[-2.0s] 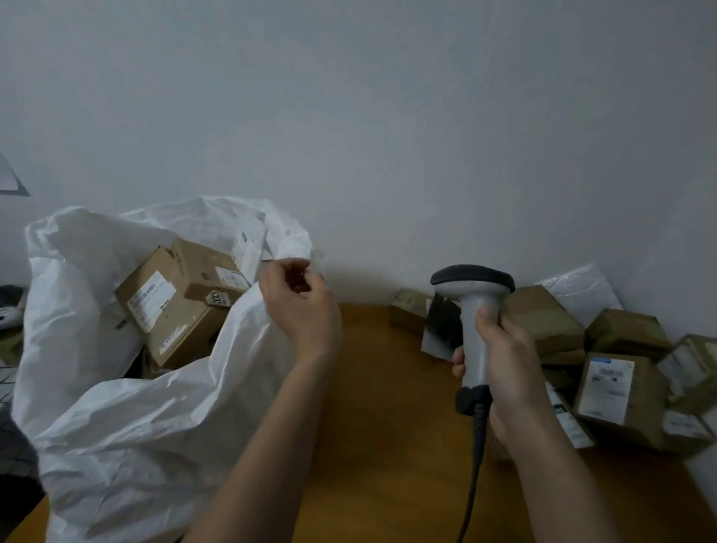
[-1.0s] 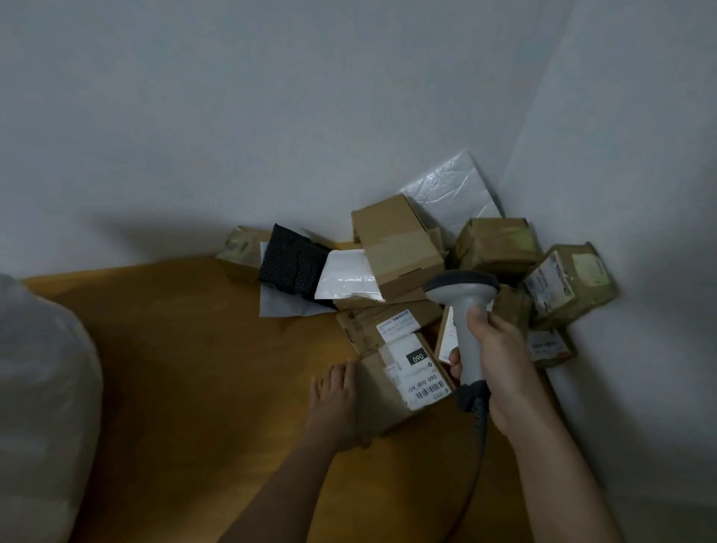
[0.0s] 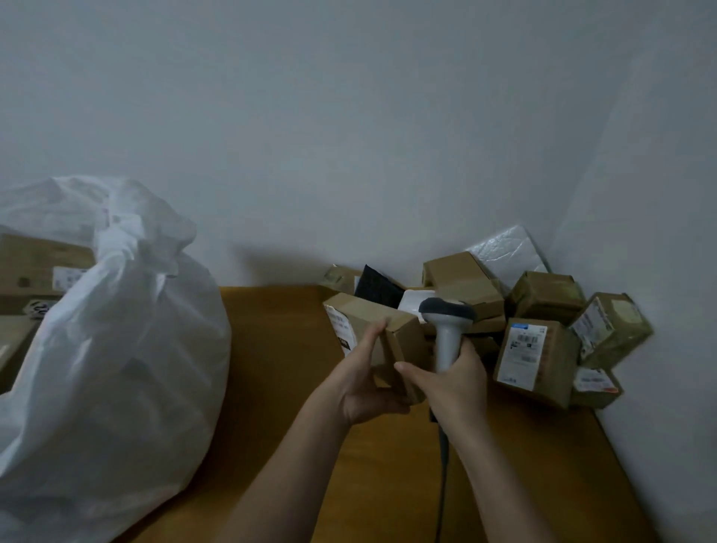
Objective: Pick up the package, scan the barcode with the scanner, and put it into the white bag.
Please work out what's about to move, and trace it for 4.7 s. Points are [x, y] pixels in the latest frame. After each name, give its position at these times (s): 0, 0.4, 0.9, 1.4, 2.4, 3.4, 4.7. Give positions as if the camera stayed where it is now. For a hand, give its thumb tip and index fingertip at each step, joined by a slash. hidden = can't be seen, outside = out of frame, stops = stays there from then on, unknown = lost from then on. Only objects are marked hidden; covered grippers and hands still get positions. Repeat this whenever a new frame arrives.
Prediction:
gray barcode scanner: [448, 341] [491, 323] [460, 332] [409, 332] [349, 313] [266, 253] [395, 285]
cardboard box with 060 label: [375, 341] [382, 333] [368, 345] [352, 334] [333, 317] [295, 245] [59, 264]
left hand: [391, 322]/[392, 352] [341, 355]/[310, 346] [327, 369]/[321, 362] [325, 366]/[321, 365] [310, 355]/[304, 350] [255, 291]/[260, 286] [184, 256]/[178, 243]
right hand: [394, 360]/[433, 336] [447, 328]/[469, 326] [456, 309]/[441, 325] [405, 311]/[385, 337] [341, 290]/[324, 322] [261, 209]/[237, 260] [401, 259]/[375, 281]

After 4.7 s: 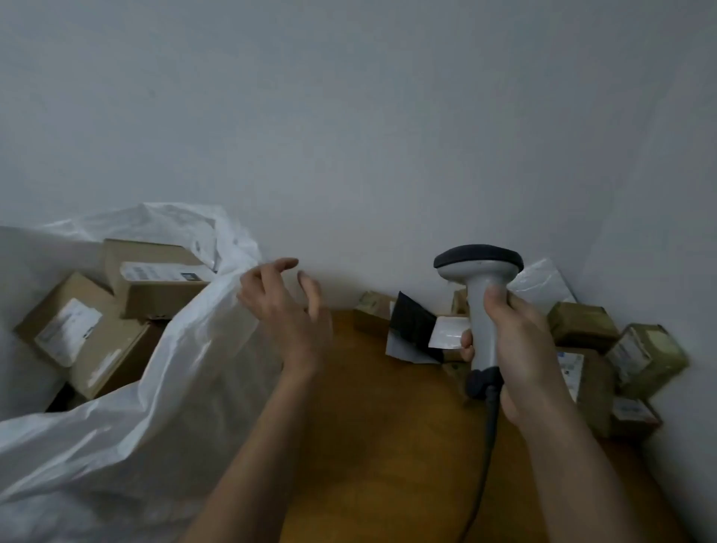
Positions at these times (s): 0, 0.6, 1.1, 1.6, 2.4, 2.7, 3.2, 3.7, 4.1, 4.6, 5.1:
gray barcode scanner: [484, 302] [573, 319] [591, 345] [581, 340] [566, 360] [554, 354] [554, 338] [523, 322] [526, 310] [530, 311] [474, 292]
cardboard box with red-stamped 010 label: [460, 301] [460, 301] [497, 313] [460, 364] [429, 348] [429, 342] [406, 322] [406, 306] [389, 305] [383, 298] [395, 269]
left hand: [296, 273]/[291, 263] [482, 342]/[471, 316] [490, 355]/[515, 320] [460, 389]/[458, 351] [416, 373]/[387, 367] [421, 377]/[398, 370] [397, 365]/[389, 359] [398, 355]/[395, 347] [383, 353]/[378, 343] [375, 345]/[370, 336] [379, 328]/[374, 316]
right hand: [489, 281]/[465, 299] [575, 307]/[558, 316] [592, 334]/[576, 340] [589, 324]/[569, 335] [574, 338]/[550, 345] [562, 332]/[538, 350] [564, 312]/[528, 341] [527, 296]/[501, 326] [531, 280]/[501, 318] [535, 277]/[501, 316] [483, 268]/[454, 296]

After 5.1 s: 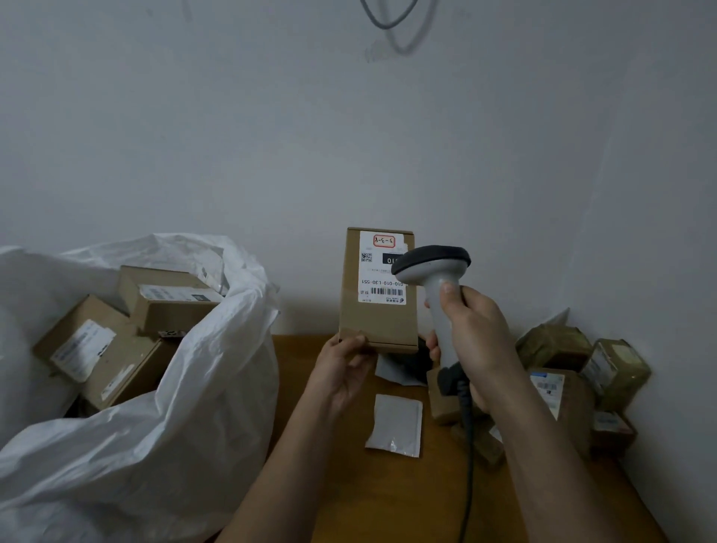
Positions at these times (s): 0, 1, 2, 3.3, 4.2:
gray barcode scanner: [439, 300] [312, 332] [538, 337] [562, 340] [526, 359]
cardboard box with red-stamped 010 label: [379, 289] [112, 334] hidden hidden [110, 346]
flat cardboard box with blue-marked label: [444, 396] [444, 396] [444, 396] [437, 350] [417, 342]
left hand: [364, 341]/[361, 331] [123, 335]/[103, 339] [432, 363]/[421, 342] [445, 370]/[434, 349] [416, 374]/[418, 368]
right hand: [445, 280]/[424, 304] [318, 312]/[297, 334] [544, 318]/[521, 335] [569, 328]/[551, 338] [494, 342]/[521, 352]

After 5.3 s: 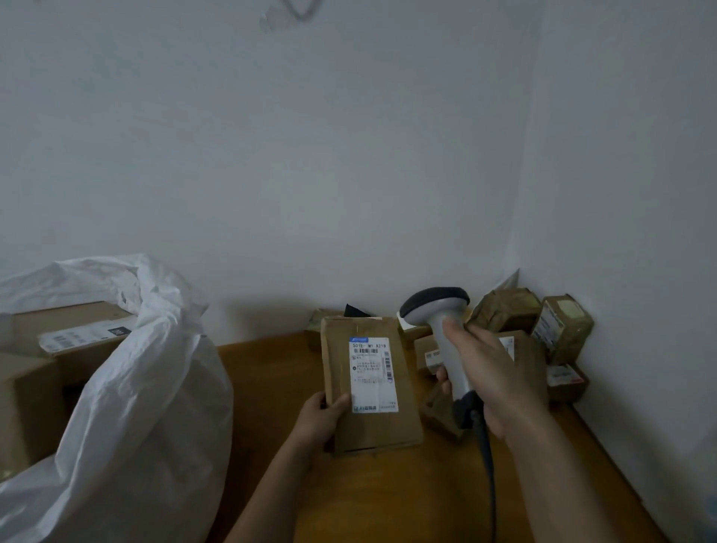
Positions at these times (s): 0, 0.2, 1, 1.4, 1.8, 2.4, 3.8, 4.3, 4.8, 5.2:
gray barcode scanner: [446, 338] [439, 342] [410, 353] [329, 337] [268, 311] [66, 344] [165, 302] [141, 285] [108, 204] [99, 157]
large white bag: [121, 409] [121, 409] [121, 409] [121, 409] [121, 409] [134, 473] [185, 408] [179, 406] [181, 377] [173, 364]
flat cardboard box with blue-marked label: [371, 383] [365, 378] [323, 364] [184, 327] [68, 354] outside outside stops
left hand: [350, 394]/[340, 395] [348, 390]/[338, 395] [304, 371]/[296, 371] [182, 338]/[203, 336] outside outside outside outside outside outside
right hand: [442, 316]/[431, 334] [440, 317]/[424, 341] [395, 330]/[389, 355] [282, 330]/[316, 327] [214, 334]/[256, 306] outside/[69, 333] [118, 336]/[177, 289] [90, 314]/[155, 268] [67, 229]/[122, 182] [53, 194]/[123, 151]

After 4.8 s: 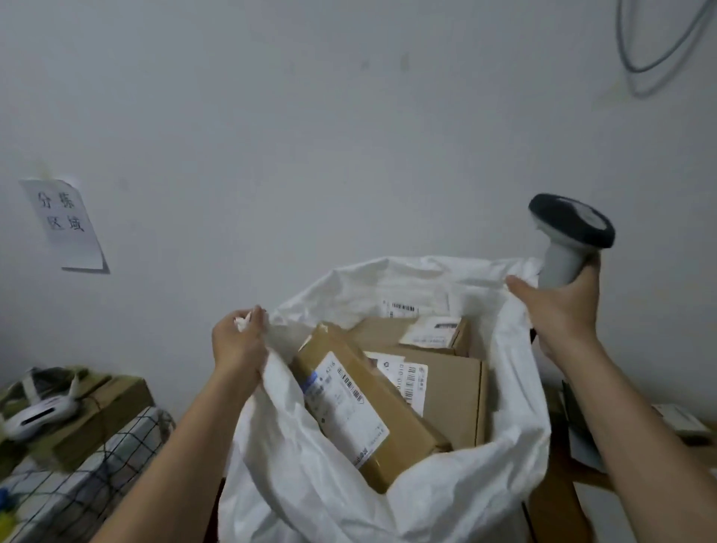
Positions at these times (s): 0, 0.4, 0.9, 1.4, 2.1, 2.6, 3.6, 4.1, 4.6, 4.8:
gray barcode scanner: [566, 252] [596, 209] [570, 259] [571, 242] [570, 299] [716, 371] outside outside outside outside
large white bag: [387, 414] [386, 399] [394, 414] [384, 412] [376, 434] [292, 460] stops
small white pouch: [605, 513] [605, 513] [605, 513] [605, 513] [605, 513] [605, 513] [605, 513] [609, 527] outside outside
left hand: [258, 304]/[266, 312] [231, 270]/[231, 260] [260, 284]/[265, 273] [243, 263]/[249, 252] [232, 316]/[231, 323] [381, 314]/[364, 287] outside outside/[630, 532] outside outside
right hand: [508, 268]/[573, 233] [520, 235]/[598, 205] [513, 277]/[569, 251] [513, 266]/[575, 237] [517, 312]/[570, 290] [647, 374]/[696, 360] outside outside outside outside

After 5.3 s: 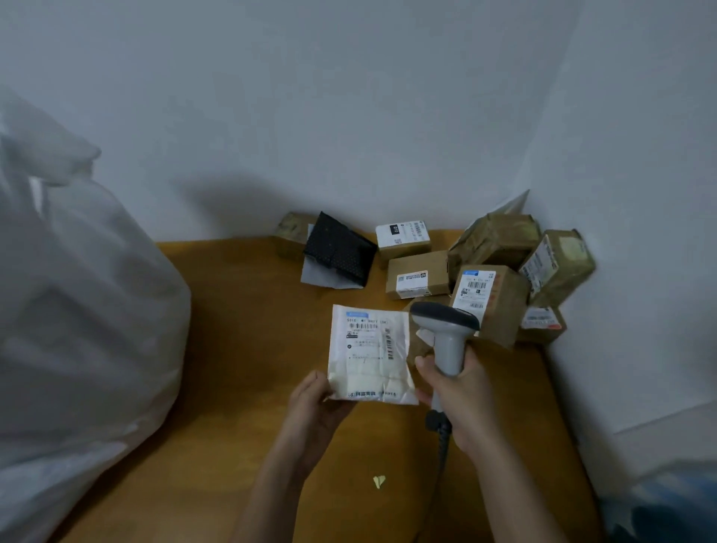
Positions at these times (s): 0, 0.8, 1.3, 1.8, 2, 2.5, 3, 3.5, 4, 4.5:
gray barcode scanner: [447, 347] [437, 311] [370, 310] [361, 338] [347, 332] [245, 279] [200, 274] [351, 235] [397, 245] [405, 252]
small white pouch: [371, 354] [340, 308] [295, 287] [287, 285] [287, 275] outside outside outside hidden hidden
black and gray mailers: [337, 251] [337, 251] [337, 251] [337, 251] [337, 251] [337, 251] [337, 251] [337, 251] [337, 251] [326, 264]
left hand: [337, 379]/[333, 389] [306, 360]/[306, 346] [270, 341]/[264, 330] [266, 340]/[257, 328] [257, 332]/[249, 320] outside outside [260, 240]/[253, 221] [315, 255]/[299, 253] [309, 283]/[313, 272]
right hand: [415, 358]/[430, 341] [397, 324]/[420, 313] [374, 290]/[351, 306] [357, 318]/[328, 330] [343, 312]/[316, 324] [237, 262]/[220, 279] [195, 258]/[183, 274] [349, 224]/[337, 238] [397, 235]/[387, 242] [404, 244]/[394, 254]

